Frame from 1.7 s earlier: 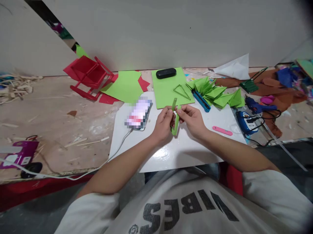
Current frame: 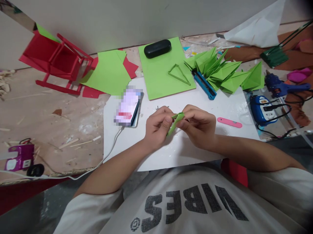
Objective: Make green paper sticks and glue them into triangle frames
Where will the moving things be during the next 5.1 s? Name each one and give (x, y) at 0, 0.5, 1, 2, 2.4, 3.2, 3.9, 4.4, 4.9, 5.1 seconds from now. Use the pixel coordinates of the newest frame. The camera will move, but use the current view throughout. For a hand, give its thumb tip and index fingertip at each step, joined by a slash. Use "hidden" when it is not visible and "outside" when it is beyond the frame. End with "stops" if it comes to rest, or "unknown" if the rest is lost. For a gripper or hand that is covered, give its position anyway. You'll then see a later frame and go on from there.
green paper stick triangle frame: (175, 124) (176, 122) (173, 127) (170, 136) (169, 134) (162, 133) (167, 99) (172, 102) (169, 131) (168, 132)
left hand: (172, 118)/(179, 125) (172, 117)/(179, 124) (172, 122)/(176, 128) (182, 132)/(180, 134) (185, 133)/(179, 130) (178, 132)/(171, 131) (155, 89)/(156, 92) (166, 100)/(164, 102) (181, 120)/(181, 120) (181, 122)/(180, 124)
right hand: (172, 126)/(179, 127) (175, 125)/(173, 116) (174, 130)/(172, 121) (175, 127)/(174, 120) (177, 124)/(174, 122) (178, 115)/(174, 117) (188, 95)/(185, 91) (190, 96)/(188, 93) (176, 113)/(177, 113) (175, 116)/(175, 116)

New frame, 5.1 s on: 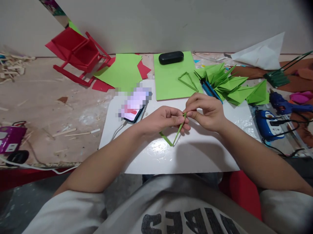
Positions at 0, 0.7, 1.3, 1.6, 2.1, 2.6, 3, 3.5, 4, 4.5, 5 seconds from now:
green paper stick triangle frame: (174, 131) (174, 128) (182, 117) (183, 116) (183, 115) (183, 118) (183, 120) (183, 120) (183, 120) (183, 120) (178, 128)
left hand: (191, 119)/(187, 124) (190, 117)/(187, 120) (188, 115)/(188, 114) (189, 118)/(185, 109) (186, 118)/(181, 111) stops
right hand: (184, 114)/(183, 115) (194, 98)/(194, 102) (186, 111)/(184, 107) (185, 110)/(184, 112) (183, 112)/(185, 114) (183, 114)/(185, 115) (182, 114)/(185, 116) (181, 114)/(184, 115) (184, 111)/(184, 114) (183, 112)/(184, 114) (186, 112)/(181, 112)

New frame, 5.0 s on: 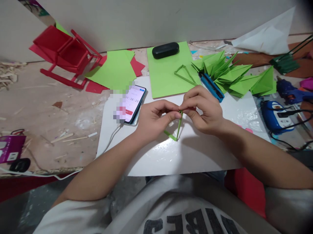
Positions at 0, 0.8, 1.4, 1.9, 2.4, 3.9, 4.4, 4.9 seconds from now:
green paper stick triangle frame: (175, 127) (170, 122) (169, 123) (169, 123) (169, 124) (167, 122) (169, 127) (169, 124)
left hand: (188, 118)/(179, 111) (181, 111)/(174, 108) (175, 102)/(172, 105) (187, 116)/(168, 115) (183, 107)/(175, 107) (139, 80)/(138, 85) (181, 109)/(177, 110) (181, 106)/(171, 109)

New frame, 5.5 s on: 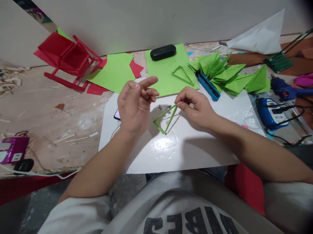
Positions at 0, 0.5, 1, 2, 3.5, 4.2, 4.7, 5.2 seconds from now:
green paper stick triangle frame: (166, 120) (166, 123) (168, 120) (169, 123) (175, 121) (175, 114) (177, 89) (171, 101)
left hand: (138, 75)/(138, 96) (180, 106)/(169, 104) (175, 99)/(166, 106) (183, 108)/(172, 111) (175, 113)/(173, 105) (182, 118)/(176, 118) (113, 111)/(122, 132) outside/(25, 230)
right hand: (176, 103)/(177, 106) (174, 103)/(177, 106) (175, 103)/(177, 106) (174, 107)/(177, 105) (188, 93)/(198, 87) (191, 87)/(201, 85) (193, 72)/(203, 81) (187, 85)/(196, 84)

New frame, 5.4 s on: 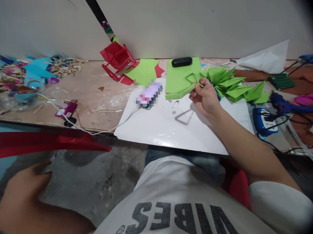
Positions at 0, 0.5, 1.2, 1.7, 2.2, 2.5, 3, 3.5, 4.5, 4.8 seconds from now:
green paper stick triangle frame: (179, 93) (174, 109) (175, 107) (181, 103) (179, 97) (178, 99) (177, 103) (178, 104) (176, 105) (177, 107)
left hand: (57, 169)/(62, 158) (162, 101)/(160, 96) (186, 85)/(186, 98) (187, 88)/(184, 99) (188, 94)/(186, 94) (182, 91)/(181, 91) (158, 96)/(150, 84) (159, 96)/(153, 87) (174, 86)/(172, 87) (186, 96)/(181, 95)
right hand: (191, 83)/(201, 85) (187, 90)/(196, 87) (187, 84)/(189, 89) (185, 88)/(188, 91) (184, 93)/(184, 94) (184, 91)/(186, 95) (185, 93)/(186, 97) (185, 93)/(186, 97) (184, 92)/(184, 96) (184, 90)/(185, 94)

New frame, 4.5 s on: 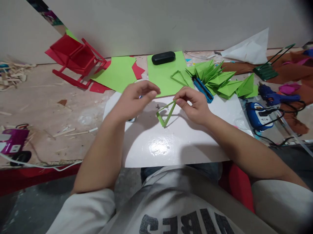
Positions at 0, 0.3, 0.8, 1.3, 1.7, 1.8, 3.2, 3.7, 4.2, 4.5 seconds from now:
green paper stick triangle frame: (166, 114) (167, 115) (169, 121) (169, 121) (168, 121) (169, 122) (157, 80) stops
left hand: (161, 92)/(158, 92) (177, 103)/(170, 101) (175, 103)/(169, 106) (168, 103)/(167, 107) (160, 92)/(158, 104) (163, 90)/(161, 101) (160, 95)/(161, 90) (157, 95)/(155, 97) stops
right hand: (174, 100)/(174, 103) (174, 98)/(175, 99) (169, 102)/(175, 105) (168, 103)/(174, 106) (169, 102)/(174, 105) (169, 103)/(174, 105) (184, 92)/(182, 96) (181, 97)/(182, 100) stops

